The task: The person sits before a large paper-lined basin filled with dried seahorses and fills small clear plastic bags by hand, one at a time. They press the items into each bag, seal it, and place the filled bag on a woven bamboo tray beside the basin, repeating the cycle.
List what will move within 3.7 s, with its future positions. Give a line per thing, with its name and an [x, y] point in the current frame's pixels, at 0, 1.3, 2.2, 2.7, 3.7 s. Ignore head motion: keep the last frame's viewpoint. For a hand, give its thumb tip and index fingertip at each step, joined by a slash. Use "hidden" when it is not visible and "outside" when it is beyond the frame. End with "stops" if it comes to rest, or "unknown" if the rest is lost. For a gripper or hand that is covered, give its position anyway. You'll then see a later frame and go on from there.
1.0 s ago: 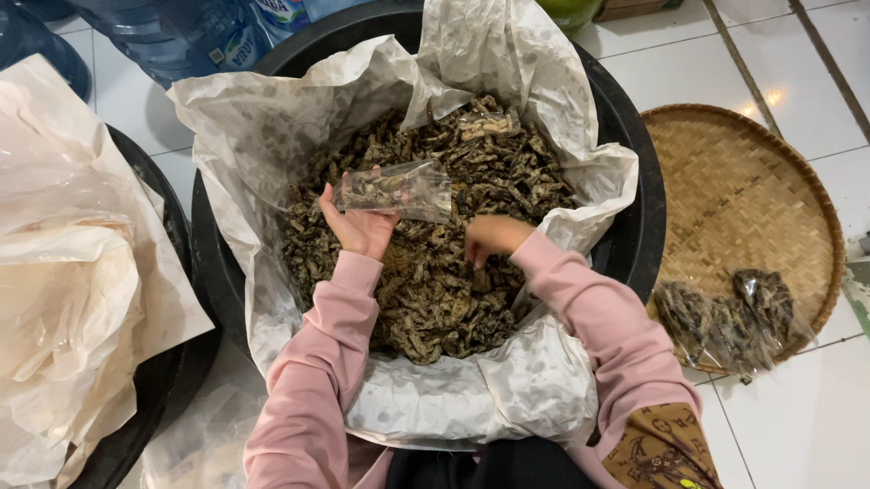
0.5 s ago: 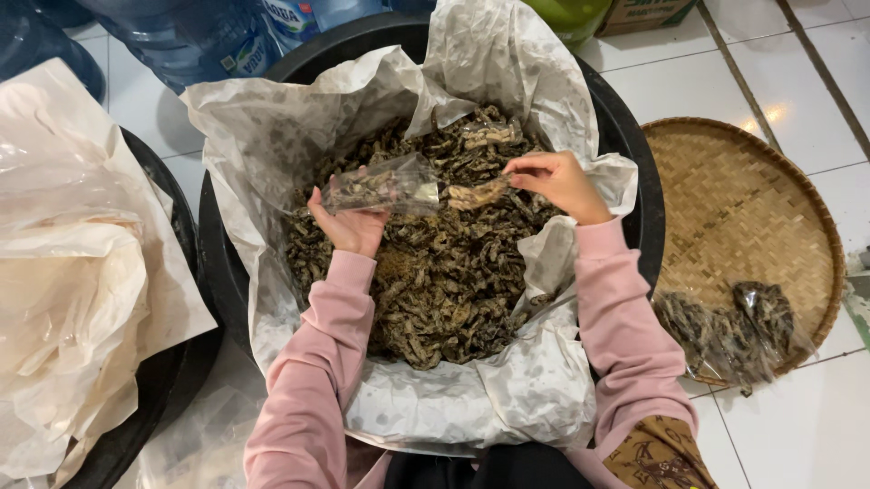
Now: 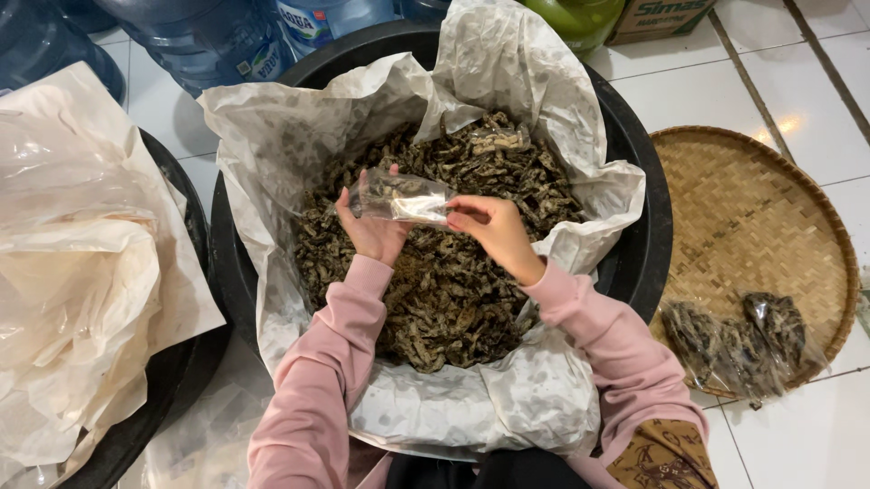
small clear plastic bag: [402, 198] [405, 201] [419, 215] [397, 202] [400, 198]
left hand: [342, 188]/[368, 167] [337, 195]/[362, 176] [368, 189]/[398, 170] [328, 197]/[359, 180] [331, 196]/[358, 179]
right hand: [450, 220]/[446, 205] [535, 204]/[538, 203] [435, 237]/[419, 221] [506, 172]/[501, 173] [529, 147]/[527, 142]

